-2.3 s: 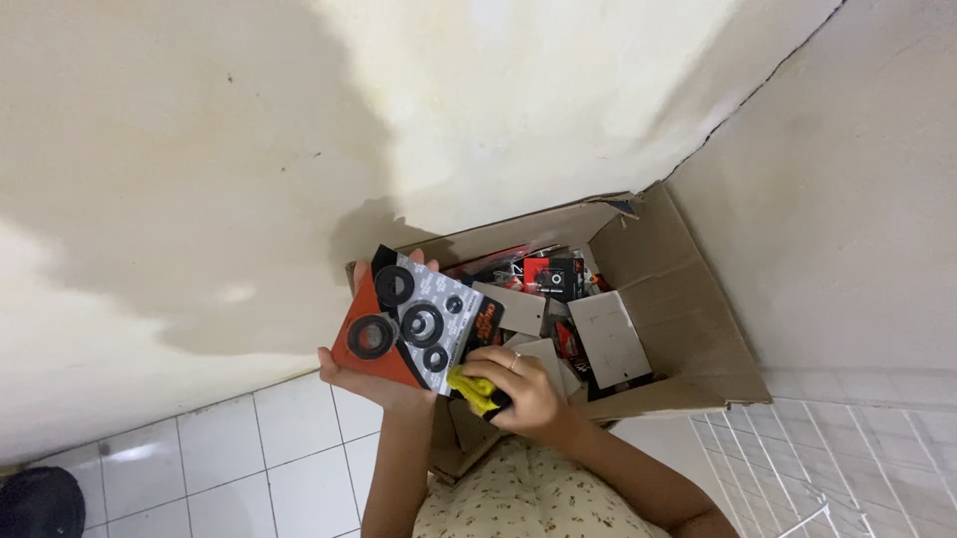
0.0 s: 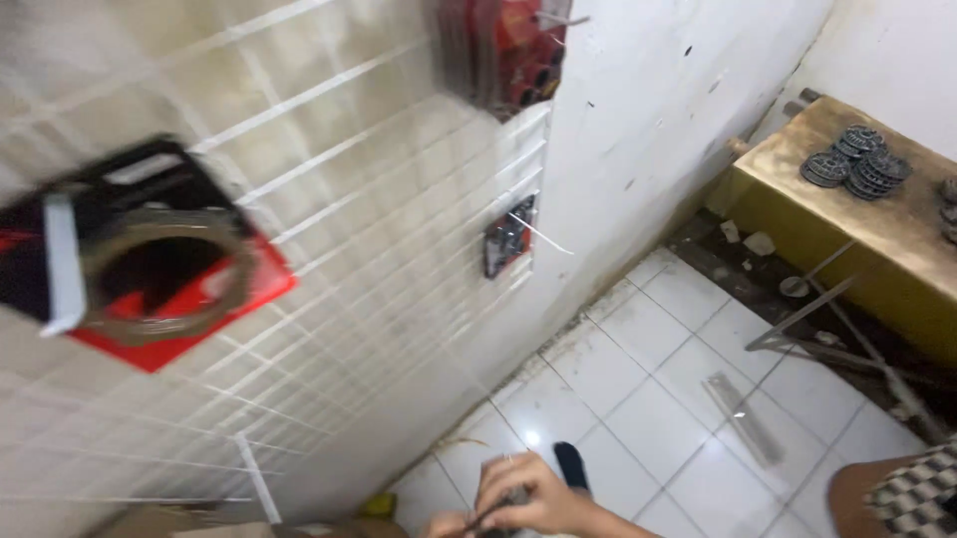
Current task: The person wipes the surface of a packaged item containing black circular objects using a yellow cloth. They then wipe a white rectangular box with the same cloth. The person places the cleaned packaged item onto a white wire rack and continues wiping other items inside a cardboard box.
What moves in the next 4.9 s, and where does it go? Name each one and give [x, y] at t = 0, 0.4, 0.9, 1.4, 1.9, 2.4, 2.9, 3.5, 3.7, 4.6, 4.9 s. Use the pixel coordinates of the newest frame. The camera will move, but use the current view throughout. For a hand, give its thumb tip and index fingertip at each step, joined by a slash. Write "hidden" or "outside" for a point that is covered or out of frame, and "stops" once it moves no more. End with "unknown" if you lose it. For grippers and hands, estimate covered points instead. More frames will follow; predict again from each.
orange and grey pack of black ring seals: [499, 520] [625, 314] [584, 236] [526, 217] [502, 219] [481, 228] [481, 228] hidden hidden hidden hidden
right hand: [485, 525]/[485, 517] [601, 344]/[602, 338] [562, 276]/[561, 273] [512, 244]/[514, 237] [506, 234]/[505, 212] [511, 275]/[514, 256] [481, 466]/[470, 466] outside outside outside outside

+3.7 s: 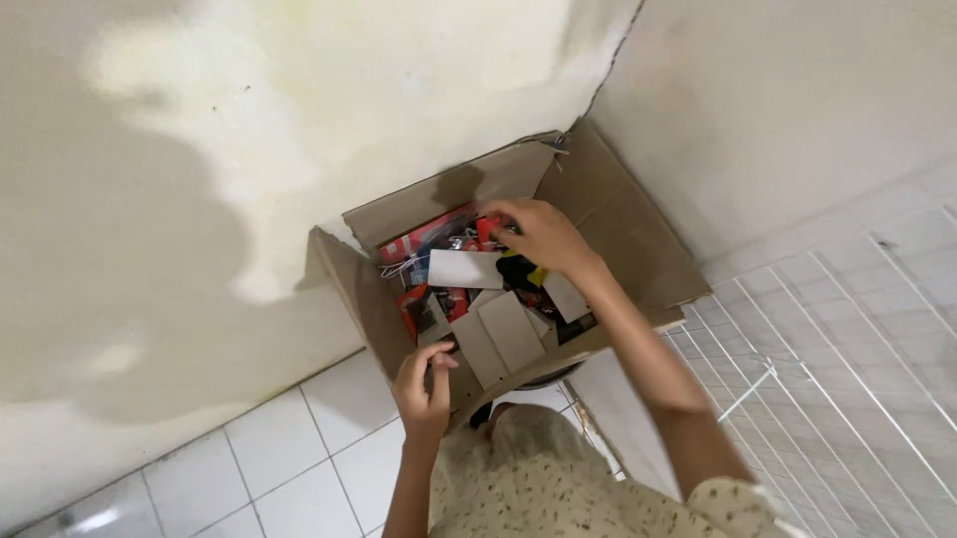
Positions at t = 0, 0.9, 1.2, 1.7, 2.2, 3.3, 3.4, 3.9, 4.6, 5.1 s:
yellow and black cloth: [522, 271] [558, 279] [540, 278] [543, 292] [487, 292] [449, 299] [435, 306] [435, 307] [435, 297] [432, 319]
orange and grey pack of black ring seals: [567, 296] [567, 296] [547, 306] [495, 342] [412, 309] [438, 330] [429, 326] [432, 329] [440, 339] [429, 319]
left hand: [439, 354]/[445, 346] [356, 372]/[372, 370] [360, 369]/[378, 368] [441, 346]/[412, 301] [391, 332]/[371, 308] [422, 348]/[390, 299] [419, 345]/[384, 294] [419, 349]/[388, 296] [434, 356]/[406, 302] [416, 353]/[383, 297]
right hand: [502, 238]/[489, 218] [519, 275]/[532, 262] [501, 281]/[519, 264] [522, 283]/[520, 306] [483, 302]/[472, 263] [441, 307]/[427, 281] [443, 312]/[422, 287] [450, 315]/[419, 292] [426, 291]/[419, 274] [418, 328]/[410, 308]

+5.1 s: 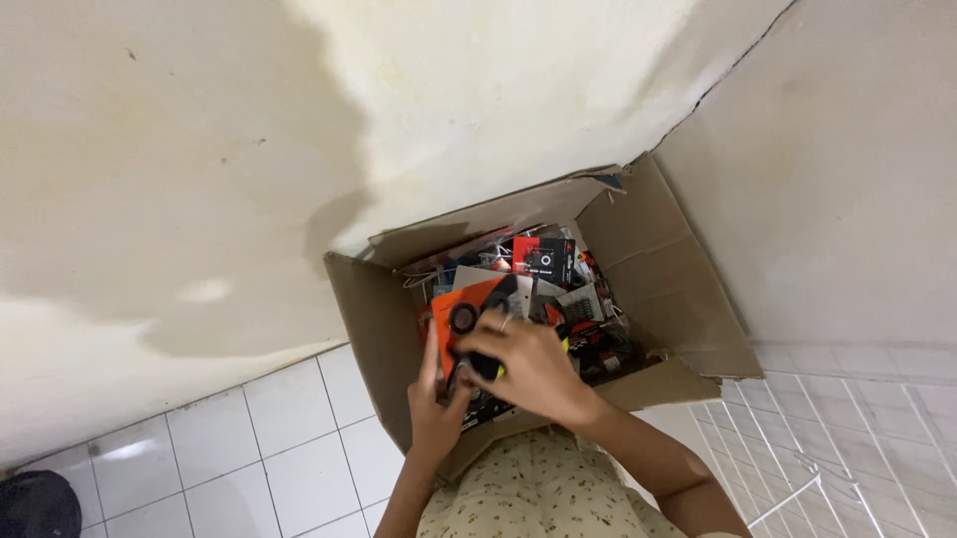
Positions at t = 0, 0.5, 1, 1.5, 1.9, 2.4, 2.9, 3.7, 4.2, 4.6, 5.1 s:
yellow and black cloth: [489, 363] [482, 398] [479, 371] [515, 404] [517, 404] [494, 376] [523, 405] [513, 407] [539, 386] [516, 375] [511, 367]
orange and grey pack of black ring seals: [478, 351] [460, 327] [458, 330] [456, 330] [459, 330] [446, 326] [419, 317] [442, 321] [448, 325] [453, 324] [451, 334]
left hand: [461, 383]/[429, 323] [442, 360]/[430, 330] [444, 360]/[431, 331] [444, 360]/[434, 331] [446, 359]/[434, 328] [432, 358]/[422, 334] [414, 357]/[386, 332] [431, 352]/[413, 330] [437, 357]/[423, 336] [438, 354]/[429, 336] [426, 357]/[410, 331]
right hand: [471, 368]/[463, 347] [467, 401]/[455, 379] [486, 375]/[464, 337] [487, 379]/[465, 336] [483, 372]/[465, 334] [491, 381]/[466, 346] [501, 405]/[485, 372] [489, 386]/[474, 351] [506, 353]/[498, 326] [498, 357]/[485, 328] [489, 342]/[489, 317]

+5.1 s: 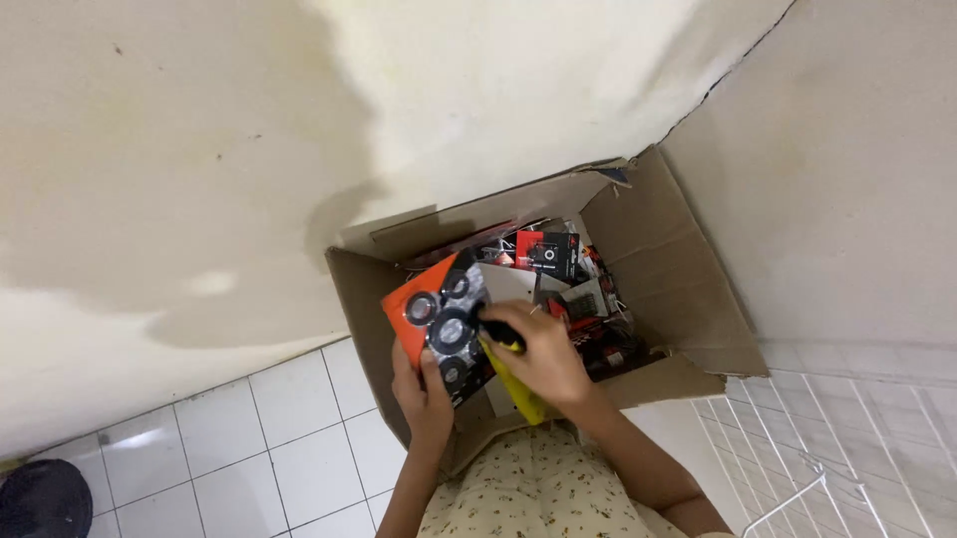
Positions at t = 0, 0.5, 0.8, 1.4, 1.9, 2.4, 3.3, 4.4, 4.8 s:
yellow and black cloth: [510, 363] [516, 326] [502, 339] [533, 294] [503, 300] [513, 364] [484, 392] [496, 404] [475, 387]
orange and grey pack of black ring seals: [450, 329] [467, 338] [470, 342] [484, 354] [485, 349] [464, 343] [434, 329] [408, 314] [427, 315]
left hand: [425, 351]/[409, 326] [446, 354]/[430, 321] [448, 356]/[424, 320] [466, 360]/[443, 314] [461, 363]/[432, 317] [441, 356]/[411, 316] [411, 351]/[370, 321] [400, 350]/[383, 323] [418, 350]/[411, 329]
right hand: [488, 337]/[488, 312] [500, 300]/[500, 281] [485, 317]/[488, 292] [514, 314]/[480, 294] [523, 311]/[484, 286] [499, 352]/[486, 312] [478, 413]/[461, 358] [484, 410]/[465, 367] [476, 396]/[453, 356]

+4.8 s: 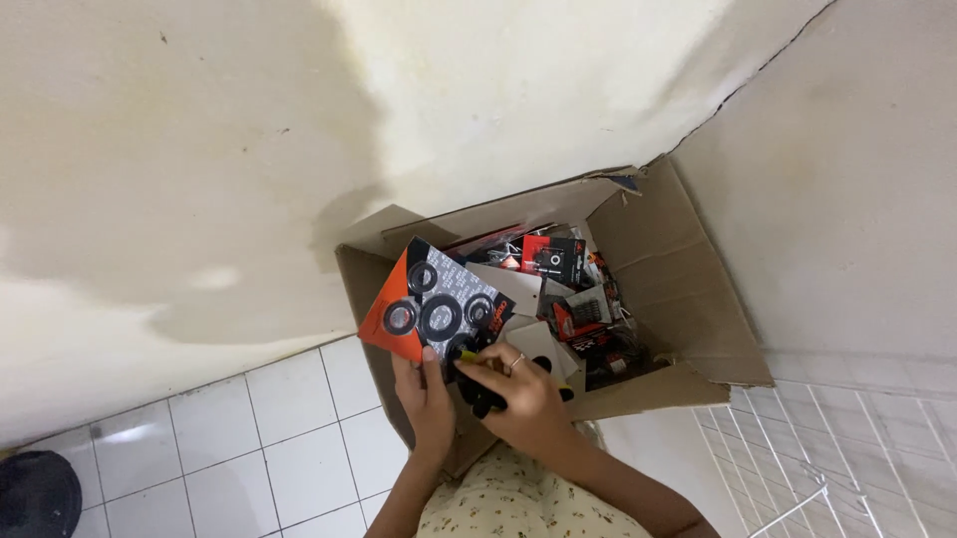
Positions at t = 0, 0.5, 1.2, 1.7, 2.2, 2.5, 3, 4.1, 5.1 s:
yellow and black cloth: [484, 389] [493, 413] [530, 375] [511, 383] [537, 387] [510, 431] [538, 388] [490, 404] [506, 372]
orange and grey pack of black ring seals: [438, 317] [437, 316] [478, 346] [457, 331] [448, 337] [438, 349] [410, 359] [424, 356] [466, 375]
left hand: [429, 351]/[422, 329] [425, 348]/[399, 322] [459, 365]/[434, 328] [443, 359]/[405, 326] [431, 359]/[389, 328] [429, 379]/[412, 315] [386, 385]/[411, 303] [389, 385]/[427, 296] [463, 393]/[481, 368]
right hand: [484, 398]/[464, 356] [482, 399]/[463, 353] [508, 362]/[492, 322] [501, 379]/[489, 336] [535, 369]/[519, 333] [505, 413]/[492, 382] [536, 365]/[523, 338] [477, 387]/[474, 358] [491, 342]/[487, 324]

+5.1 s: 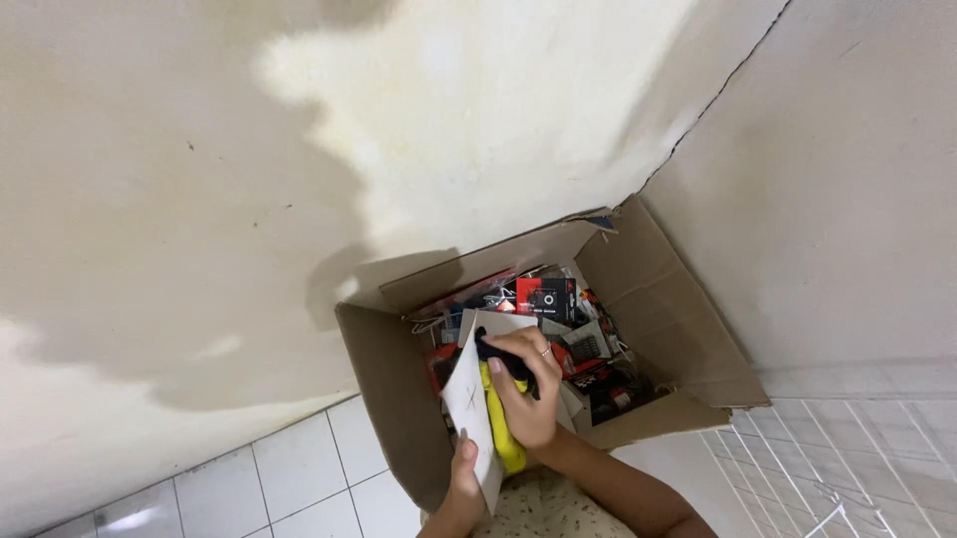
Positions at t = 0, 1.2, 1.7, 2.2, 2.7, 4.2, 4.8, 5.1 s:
yellow and black cloth: [504, 399] [501, 376] [500, 400] [500, 378] [506, 383] [480, 367] [478, 358] [456, 408]
orange and grey pack of black ring seals: [471, 411] [490, 423] [487, 450] [485, 426] [499, 451] [482, 434] [502, 440] [463, 376]
left hand: [469, 430]/[486, 402] [503, 449]/[507, 410] [504, 433]/[496, 410] [491, 425]/[494, 425] [505, 427]/[494, 397] [433, 413]/[476, 379] [458, 398]/[472, 363] [424, 399]/[466, 368]
right hand: [487, 371]/[482, 353] [509, 347]/[482, 348] [480, 360]/[493, 375] [497, 322]/[480, 335] [549, 377]/[510, 363] [494, 438]/[477, 393] [470, 390]/[460, 332] [459, 451]/[431, 394]

